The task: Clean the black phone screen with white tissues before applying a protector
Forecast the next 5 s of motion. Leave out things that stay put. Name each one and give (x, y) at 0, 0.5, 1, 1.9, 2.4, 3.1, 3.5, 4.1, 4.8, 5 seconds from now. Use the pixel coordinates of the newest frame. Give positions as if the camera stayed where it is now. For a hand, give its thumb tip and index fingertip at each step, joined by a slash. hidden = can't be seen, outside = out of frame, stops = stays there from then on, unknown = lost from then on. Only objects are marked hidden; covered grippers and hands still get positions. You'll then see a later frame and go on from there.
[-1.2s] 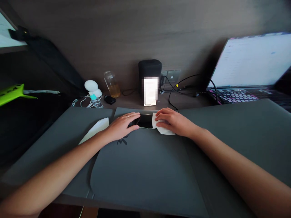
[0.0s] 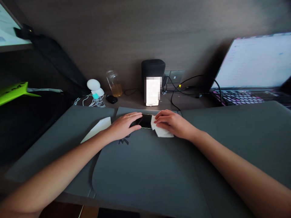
right hand: (157, 125)/(155, 126) (156, 124)/(151, 124) (155, 124)/(151, 123) (160, 127)/(155, 124) (159, 127)/(155, 126) (159, 127)/(155, 127) (159, 128)/(155, 127) (159, 128)/(152, 127) stops

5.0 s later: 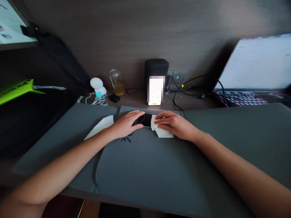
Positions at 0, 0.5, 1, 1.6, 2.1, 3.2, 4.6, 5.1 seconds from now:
white tissue: (161, 128) (161, 128) (163, 123) (149, 126) (150, 124) (160, 127) (165, 126) (165, 126)
right hand: (160, 125)/(155, 125) (160, 125)/(154, 124) (159, 125)/(154, 123) (149, 138)/(144, 123) (149, 142)/(145, 121) (160, 122)/(159, 124) (163, 121)/(161, 124) (164, 129)/(161, 125)

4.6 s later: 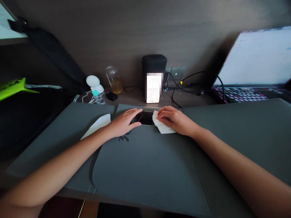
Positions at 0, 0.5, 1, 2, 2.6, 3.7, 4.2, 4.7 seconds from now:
white tissue: (162, 124) (163, 123) (163, 124) (159, 124) (159, 124) (160, 119) (161, 120) (152, 120)
right hand: (160, 119)/(158, 121) (161, 127)/(158, 122) (161, 124)/(158, 122) (162, 124)/(156, 125) (163, 123)/(156, 124) (161, 122)/(155, 117) (162, 126)/(155, 118) (155, 124)/(149, 121)

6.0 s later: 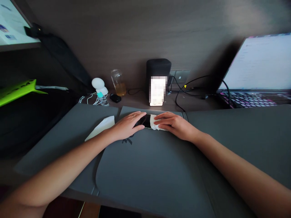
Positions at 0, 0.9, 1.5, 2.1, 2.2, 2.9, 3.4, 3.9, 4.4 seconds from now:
right hand: (159, 126)/(153, 126) (163, 128)/(155, 128) (162, 128)/(154, 127) (161, 128)/(154, 126) (160, 128)/(153, 126) (158, 129)/(153, 125) (154, 137)/(150, 120) (154, 139)/(148, 122) (158, 136)/(151, 125)

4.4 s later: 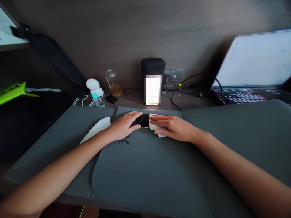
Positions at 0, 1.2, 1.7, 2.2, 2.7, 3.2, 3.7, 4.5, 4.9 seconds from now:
white tissue: (156, 125) (149, 125) (158, 123) (162, 122) (162, 125) (167, 124) (162, 127) (159, 126) (159, 125)
right hand: (154, 135)/(147, 124) (150, 139)/(143, 123) (157, 126)/(152, 125) (160, 124)/(156, 125) (162, 124)/(159, 125) (161, 124)/(158, 125) (160, 125)/(158, 127) (158, 124)/(155, 125) (159, 124)/(158, 127)

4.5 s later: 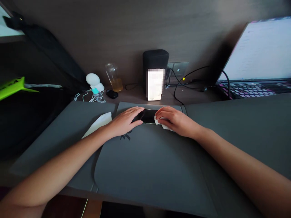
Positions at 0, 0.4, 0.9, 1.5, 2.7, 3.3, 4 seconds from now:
white tissue: (161, 121) (161, 120) (163, 121) (163, 117) (150, 118) (154, 118) (158, 114)
right hand: (160, 119)/(157, 120) (161, 119)/(160, 122) (161, 119)/(159, 121) (159, 117)/(156, 119) (148, 132)/(142, 115) (157, 125)/(148, 121) (159, 122)/(154, 115)

